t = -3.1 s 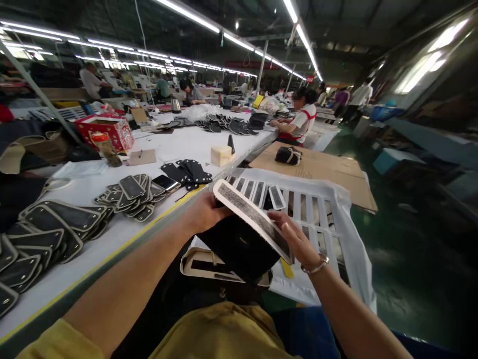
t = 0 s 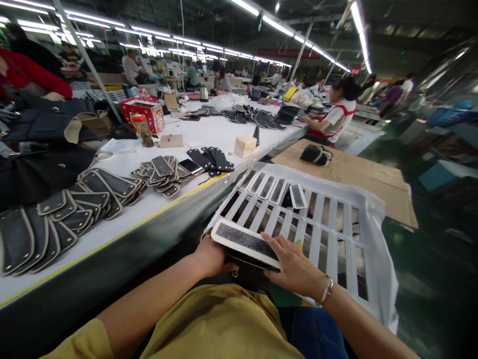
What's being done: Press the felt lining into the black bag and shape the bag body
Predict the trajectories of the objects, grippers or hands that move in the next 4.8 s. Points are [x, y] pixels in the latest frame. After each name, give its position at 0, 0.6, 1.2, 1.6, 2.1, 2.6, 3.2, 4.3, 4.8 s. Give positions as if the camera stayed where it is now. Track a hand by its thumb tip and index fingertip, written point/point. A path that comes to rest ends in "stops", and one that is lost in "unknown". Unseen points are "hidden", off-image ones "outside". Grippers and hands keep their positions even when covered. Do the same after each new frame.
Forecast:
black lining with grey felt base: [244, 244] [231, 235] [236, 235] [235, 244] [233, 251] [234, 250] [232, 248] [246, 250] [242, 251]
black bag with beige trim: [240, 271] [234, 268] [236, 270] [235, 273] [229, 277] [232, 278] [228, 279] [231, 276] [226, 274]
left hand: [233, 267]/[233, 246] [206, 235]/[200, 234] [206, 239]/[207, 237] [208, 247]/[210, 243] [204, 248]/[209, 244] [204, 247]/[210, 235] [210, 257]/[213, 254] [241, 268]/[242, 266] [258, 277]/[262, 272]
right hand: [271, 270]/[263, 235] [248, 253]/[249, 229] [261, 252]/[253, 232] [260, 264]/[248, 240] [261, 274]/[246, 246] [259, 269]/[243, 245] [258, 268]/[241, 243] [279, 253]/[262, 226] [281, 245]/[278, 232]

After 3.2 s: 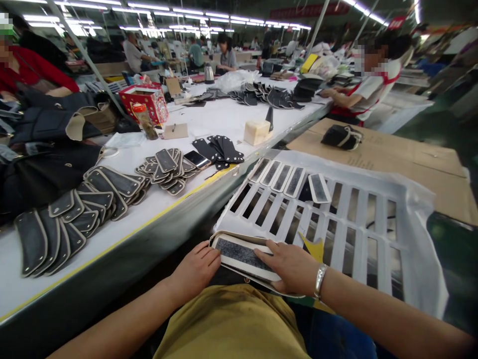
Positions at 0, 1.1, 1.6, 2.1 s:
black lining with grey felt base: [243, 256] [260, 260] [255, 260] [253, 259]
black bag with beige trim: [240, 276] [258, 277] [252, 272] [249, 273]
left hand: [218, 267]/[222, 264] [255, 281]/[255, 278] [275, 291]/[279, 286] [273, 288]/[278, 287]
right hand: [274, 281]/[254, 250] [302, 267]/[279, 232] [304, 258]/[299, 238] [305, 284]/[307, 266]

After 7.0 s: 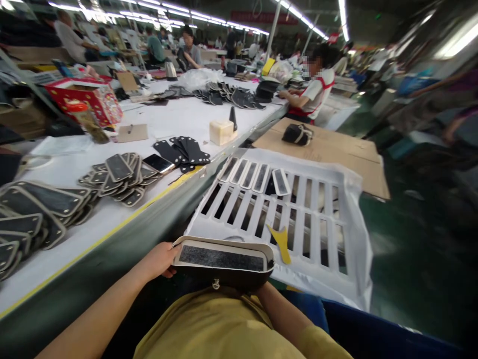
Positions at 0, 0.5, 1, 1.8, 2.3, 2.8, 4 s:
black lining with grey felt base: [223, 259] [204, 259] [188, 256] [192, 256] [191, 256] [200, 256] [223, 262]
black bag with beige trim: [221, 278] [217, 281] [216, 272] [224, 266] [226, 265] [228, 263] [219, 277]
left hand: [184, 246]/[182, 259] [186, 248]/[180, 262] [181, 243]/[174, 259] [177, 249]/[173, 262] [177, 254]/[173, 265] [185, 249]/[176, 261] [178, 247]/[174, 258]

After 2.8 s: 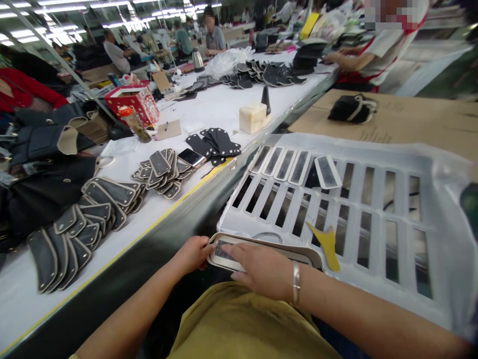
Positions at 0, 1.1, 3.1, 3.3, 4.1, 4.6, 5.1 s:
black lining with grey felt base: [233, 255] [257, 262] [265, 263] stops
black bag with beige trim: [263, 265] [252, 278] [261, 278] stops
right hand: [238, 267]/[230, 247] [307, 268]/[309, 291] [309, 272]/[313, 290] [310, 276]/[312, 291] [308, 270]/[312, 293] [316, 282]/[304, 284] [312, 275]/[308, 289]

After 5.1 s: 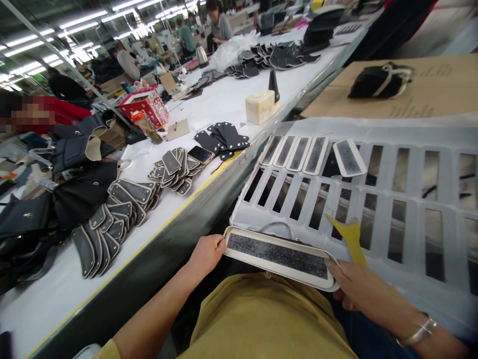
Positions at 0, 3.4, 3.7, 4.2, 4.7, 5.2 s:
black lining with grey felt base: [278, 256] [264, 254] stops
black bag with beige trim: [273, 271] [264, 269] stops
left hand: [224, 241]/[221, 253] [302, 301]/[307, 266] stops
right hand: [333, 270]/[329, 284] [323, 274]/[334, 297] [336, 265]/[336, 297] [329, 274]/[331, 280] [316, 261]/[328, 265] [325, 261]/[332, 268]

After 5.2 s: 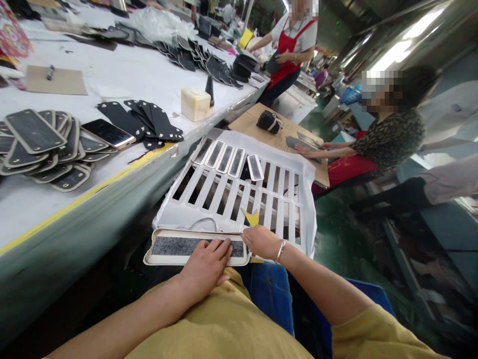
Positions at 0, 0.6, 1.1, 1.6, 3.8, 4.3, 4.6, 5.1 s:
black lining with grey felt base: [197, 247] [197, 247] [197, 246] [199, 246] [212, 237] [205, 251] [204, 246] [201, 249]
black bag with beige trim: [197, 262] [197, 262] [198, 261] [198, 261] [210, 232] [201, 273] [200, 268] [198, 272]
right hand: [244, 240]/[247, 245] [243, 249]/[253, 259] [250, 248]/[251, 256] [241, 246]/[250, 255] [248, 252]/[242, 238] [246, 251]/[243, 240] [243, 247]/[242, 236] [241, 237]/[237, 234]

